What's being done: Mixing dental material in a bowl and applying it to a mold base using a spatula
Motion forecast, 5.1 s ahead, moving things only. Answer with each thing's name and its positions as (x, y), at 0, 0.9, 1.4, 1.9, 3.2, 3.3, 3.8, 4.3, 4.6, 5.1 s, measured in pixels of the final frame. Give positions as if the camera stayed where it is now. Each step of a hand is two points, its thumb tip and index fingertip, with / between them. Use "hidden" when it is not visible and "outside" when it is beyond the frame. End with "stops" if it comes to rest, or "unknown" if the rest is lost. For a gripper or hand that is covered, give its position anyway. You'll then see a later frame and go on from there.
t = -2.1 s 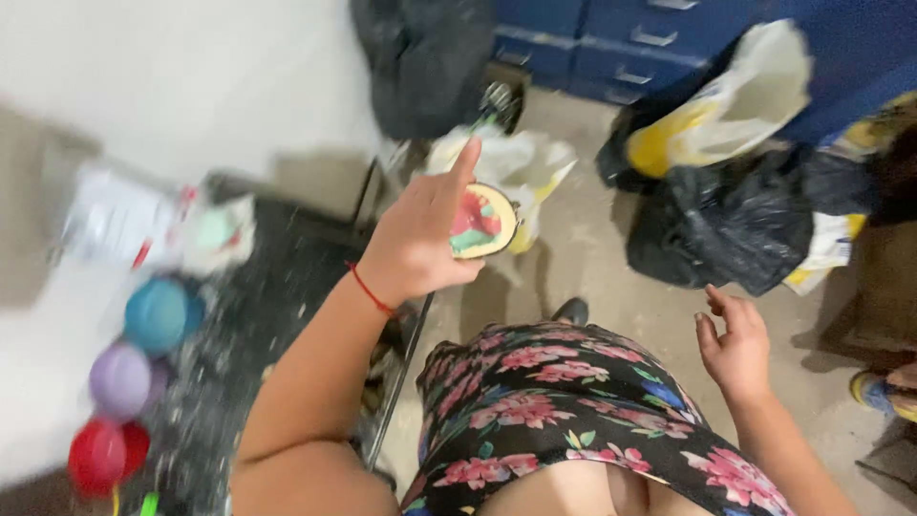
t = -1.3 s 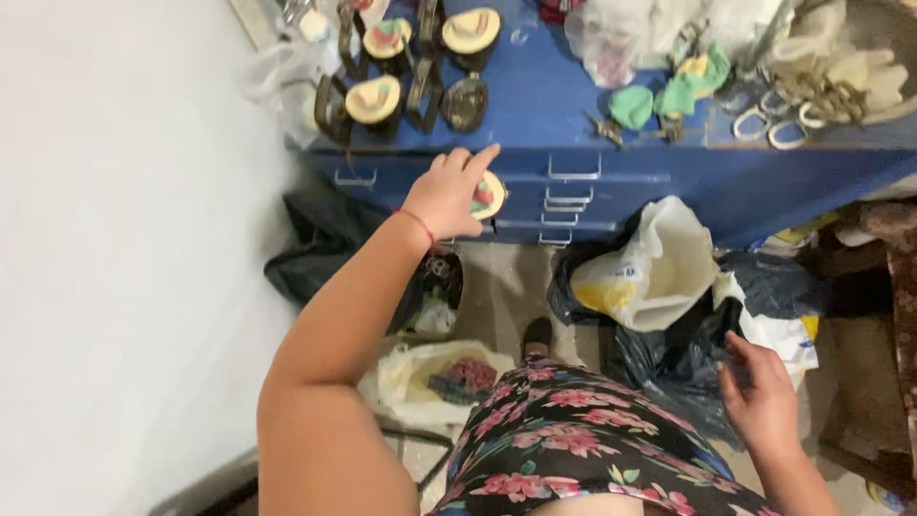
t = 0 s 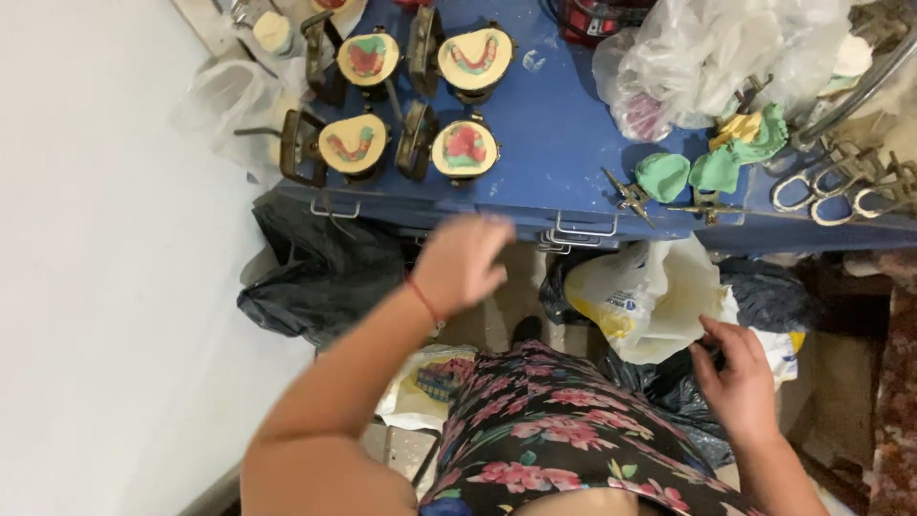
left hand: (506, 265)/(508, 246) outside outside outside outside outside outside outside outside outside
right hand: (695, 349)/(705, 320) (612, 491)/(647, 506) outside outside outside outside outside outside outside outside

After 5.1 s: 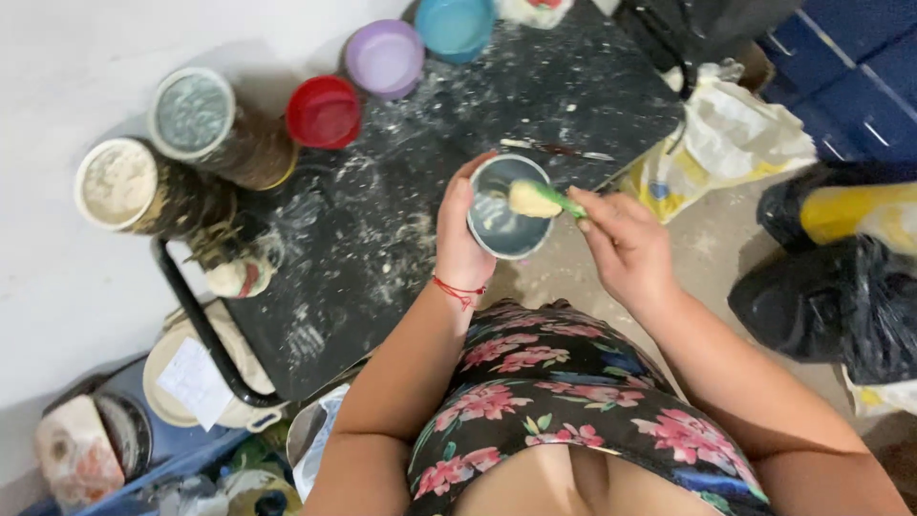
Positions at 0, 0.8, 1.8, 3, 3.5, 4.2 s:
grey rubber mixing bowl: (510, 206) (836, 126) outside outside outside outside
green plastic spatula: (553, 201) (768, 180) outside outside outside outside
left hand: (470, 181)/(492, 158) (706, 158)/(704, 120) (695, 76)/(686, 81) (794, 58)/(769, 50) (824, 29)/(810, 27) outside
right hand: (582, 223)/(575, 196) (696, 236)/(696, 223) outside outside outside outside/(886, 99)

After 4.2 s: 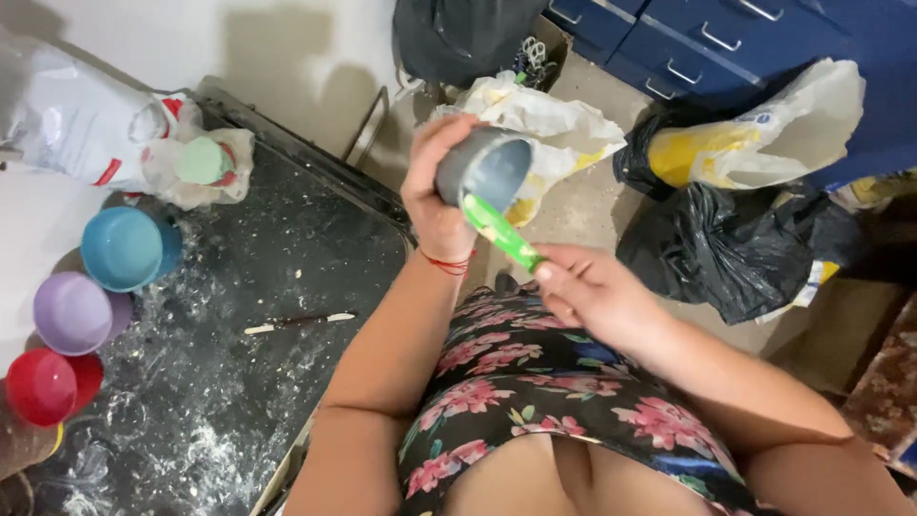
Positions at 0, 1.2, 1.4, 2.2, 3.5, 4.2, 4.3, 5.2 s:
grey rubber mixing bowl: (486, 171) (517, 189) (513, 190) (550, 190) (555, 179) (453, 210) (443, 227) (255, 411)
green plastic spatula: (507, 238) (536, 145) (527, 217) (574, 178) (613, 160) (607, 107) (592, 99) (245, 370)
left hand: (481, 194)/(471, 124) (513, 160)/(519, 138) (495, 162)/(509, 132) (540, 163)/(550, 136) (578, 175)/(565, 125) (416, 206)/(420, 173) (407, 223)/(409, 190) (262, 449)/(252, 432)
right hand: (546, 269)/(514, 250) (576, 133)/(575, 131) (582, 239)/(569, 216) (626, 206)/(601, 173) (647, 183)/(638, 147) (630, 126)/(630, 125) (613, 113)/(615, 107) (263, 379)/(264, 376)

